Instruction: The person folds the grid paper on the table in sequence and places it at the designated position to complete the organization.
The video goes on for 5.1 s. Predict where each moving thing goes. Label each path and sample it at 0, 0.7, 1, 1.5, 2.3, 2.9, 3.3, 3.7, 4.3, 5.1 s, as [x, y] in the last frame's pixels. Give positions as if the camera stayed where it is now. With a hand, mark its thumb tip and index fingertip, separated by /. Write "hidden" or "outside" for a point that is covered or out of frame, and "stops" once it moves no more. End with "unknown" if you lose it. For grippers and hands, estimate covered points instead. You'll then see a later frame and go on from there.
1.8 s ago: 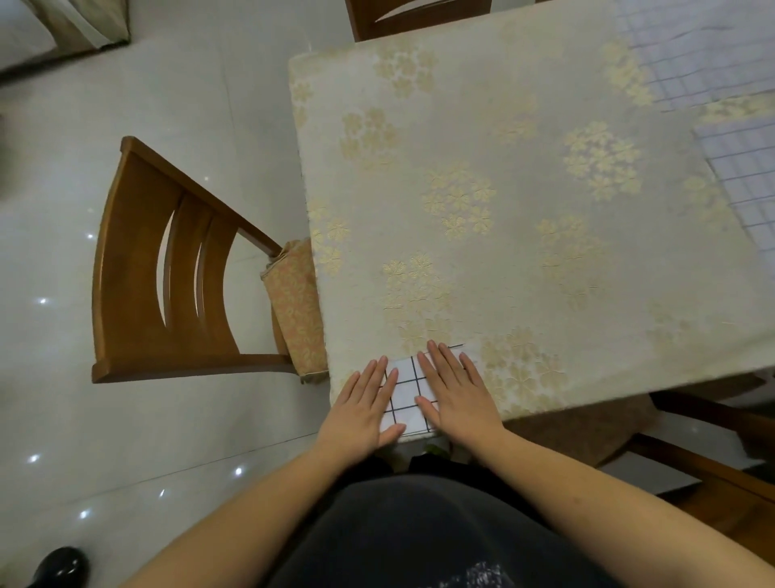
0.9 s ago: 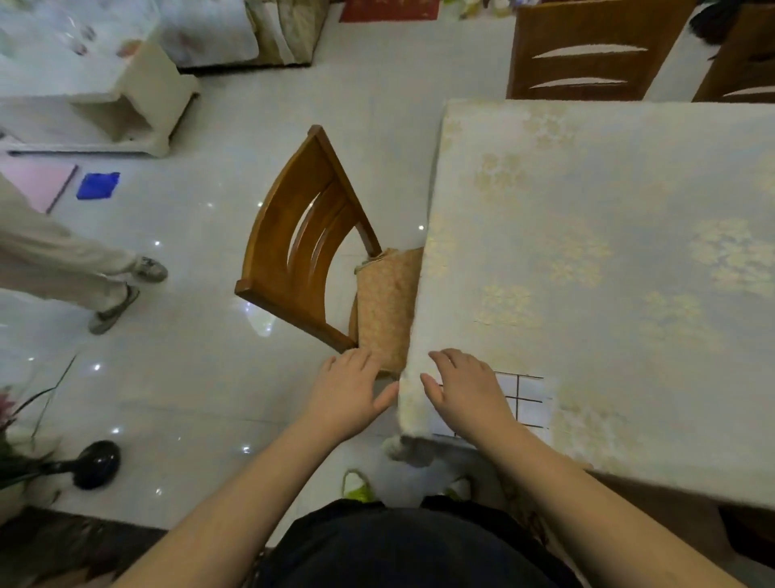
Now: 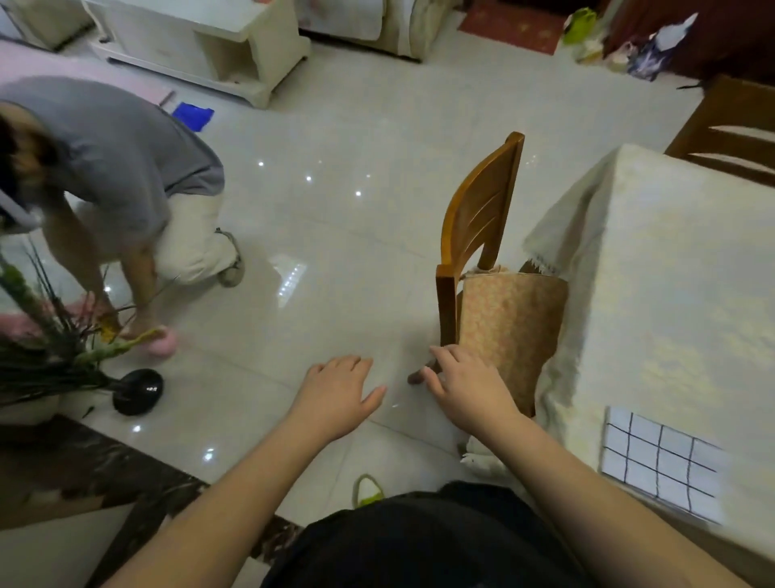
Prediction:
left hand: [386, 384]/[370, 354] [413, 296]/[402, 276] [406, 241]/[395, 230] [370, 148]/[385, 151] [455, 89]/[472, 87] [500, 5]/[514, 26] [567, 11]/[581, 16] [640, 4]/[646, 18] [728, 2]/[741, 9] outside
right hand: [422, 366]/[430, 344] [444, 283]/[448, 271] [436, 230]/[444, 222] [410, 165]/[425, 174] [475, 96]/[488, 103] [520, 35]/[535, 46] [584, 26]/[597, 40] [664, 18]/[672, 34] [744, 8]/[753, 22] outside

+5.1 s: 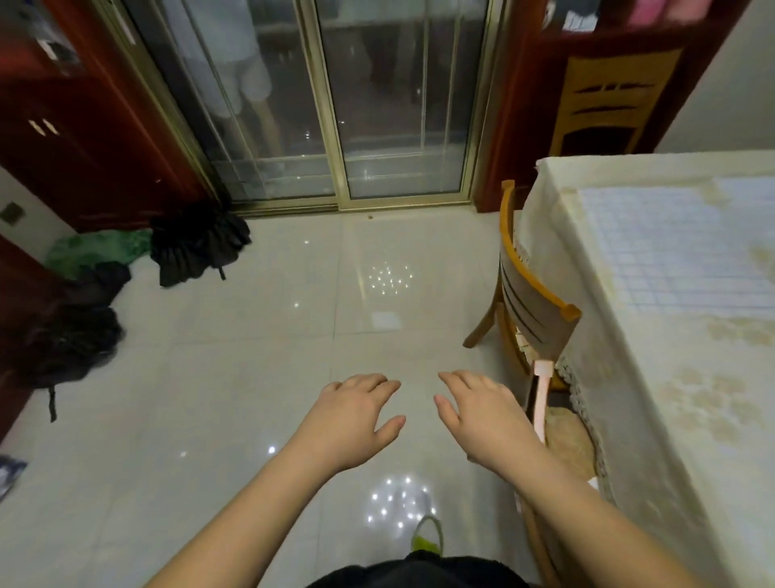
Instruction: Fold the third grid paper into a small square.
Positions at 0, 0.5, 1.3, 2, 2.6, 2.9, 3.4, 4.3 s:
left hand: [404, 410]/[400, 371] [418, 282]/[428, 268] [540, 197]/[561, 183] [596, 174]/[614, 174] [587, 187]/[590, 186] [589, 193]/[582, 197] [589, 194]/[581, 196] [660, 186]/[668, 187]
right hand: [436, 389]/[439, 365] [450, 283]/[463, 264] [559, 203]/[584, 208] [604, 197]/[627, 200] [595, 216]/[618, 225] [588, 216]/[607, 228] [588, 222]/[609, 235] [668, 235]/[663, 244]

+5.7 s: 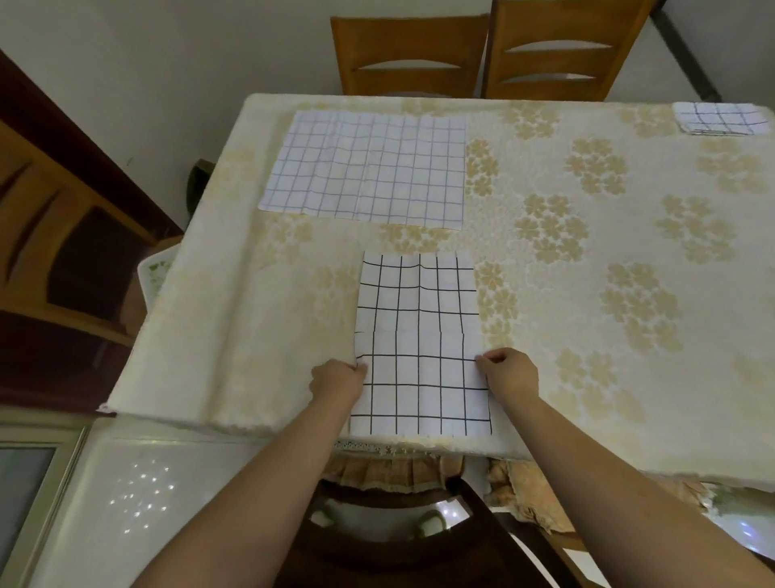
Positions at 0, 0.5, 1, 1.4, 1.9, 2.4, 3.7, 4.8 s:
white grid paper with black lines: [419, 342] [424, 342] [418, 353] [417, 358] [414, 358] [410, 358] [419, 356] [413, 362]
left hand: [363, 360]/[350, 371] [371, 374]/[354, 366] [364, 361]/[358, 371] [357, 368]/[351, 367] [351, 345]/[344, 340] [345, 340]/[347, 345] [353, 383]/[351, 390] [340, 374]/[343, 380]
right hand: [478, 354]/[479, 361] [480, 358]/[479, 365] [475, 373]/[475, 382] [480, 367]/[484, 366] [483, 353]/[481, 362] [465, 341]/[467, 354] [470, 405]/[480, 399] [459, 400]/[483, 420]

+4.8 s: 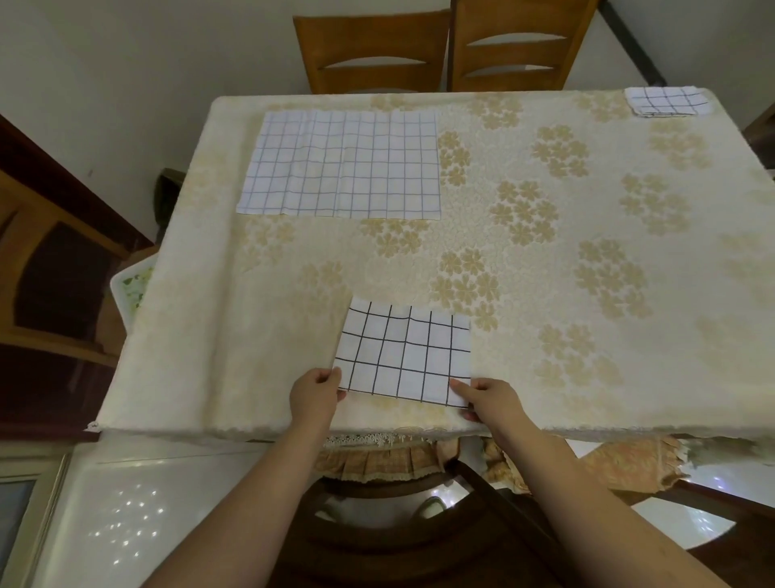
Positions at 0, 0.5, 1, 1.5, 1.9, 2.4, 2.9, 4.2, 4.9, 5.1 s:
white grid paper with black lines: [403, 352] [408, 362] [401, 363] [399, 366] [400, 366] [398, 367] [370, 293] [419, 367] [426, 346] [429, 348]
left hand: [334, 368]/[337, 373] [348, 355]/[345, 360] [337, 354]/[338, 359] [335, 358]/[336, 357] [344, 344]/[339, 348] [336, 348]/[335, 345] [352, 256]/[356, 254] [389, 393]/[389, 355] [374, 374]/[375, 367] [375, 350]/[374, 356]
right hand: [452, 381]/[476, 397] [450, 397]/[468, 389] [415, 374]/[422, 350] [389, 369]/[396, 339] [384, 398]/[389, 361] [408, 362]/[422, 333] [402, 289]/[430, 225] [472, 415]/[444, 377] [468, 379]/[465, 396] [466, 363]/[469, 372]

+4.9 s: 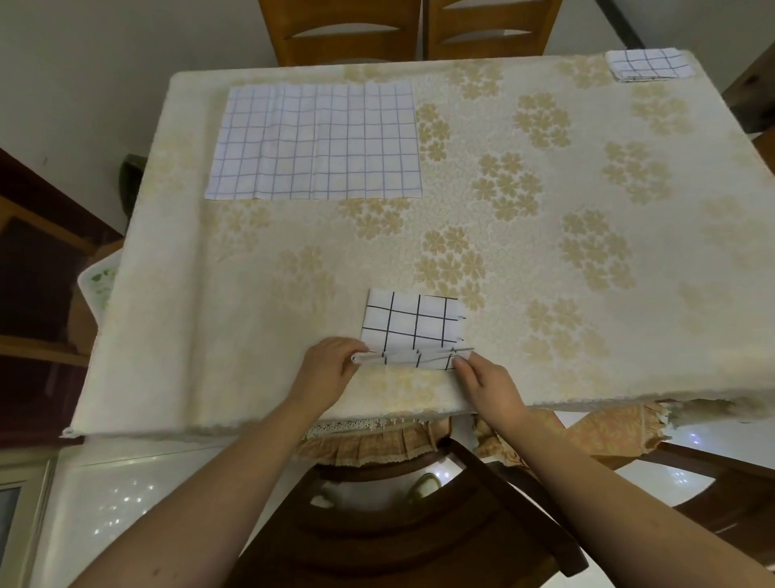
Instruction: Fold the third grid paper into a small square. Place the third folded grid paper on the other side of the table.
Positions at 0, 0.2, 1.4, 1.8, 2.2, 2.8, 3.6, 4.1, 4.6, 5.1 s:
white grid paper with black lines: [413, 330] [416, 331] [415, 327] [413, 326] [413, 326] [413, 326] [421, 326] [415, 344] [410, 404] [382, 512]
left hand: [361, 361]/[361, 354] [360, 337]/[360, 342] [373, 336]/[362, 313] [392, 346]/[382, 313] [394, 344]/[383, 309] [367, 325]/[348, 328] [383, 310]/[378, 310] [365, 328]/[359, 319] [338, 385]/[352, 389] [297, 476]/[313, 477]
right hand: [457, 360]/[454, 378] [453, 344]/[458, 354] [473, 325]/[473, 322] [419, 346]/[424, 317] [431, 339]/[439, 307] [449, 338]/[466, 304] [458, 343]/[475, 307] [491, 330]/[449, 344] [465, 391]/[456, 405] [452, 516]/[433, 515]

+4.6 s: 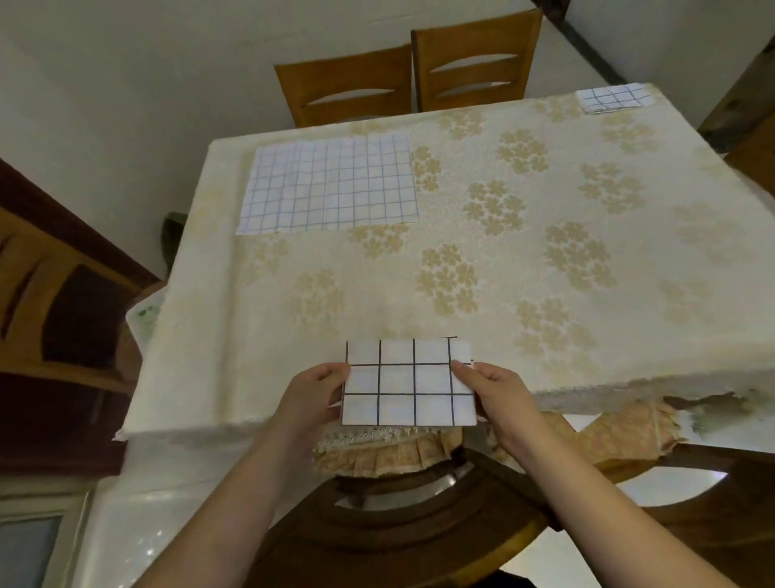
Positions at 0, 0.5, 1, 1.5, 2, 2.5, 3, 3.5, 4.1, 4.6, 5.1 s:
white grid paper with black lines: [408, 382] [384, 465] [495, 582] outside outside outside outside outside outside outside outside
left hand: [346, 367]/[358, 372] [313, 435]/[326, 438] [421, 520]/[431, 520] outside outside outside outside outside outside outside outside
right hand: [453, 365]/[449, 382] [440, 456]/[426, 461] outside outside outside outside outside outside outside outside outside

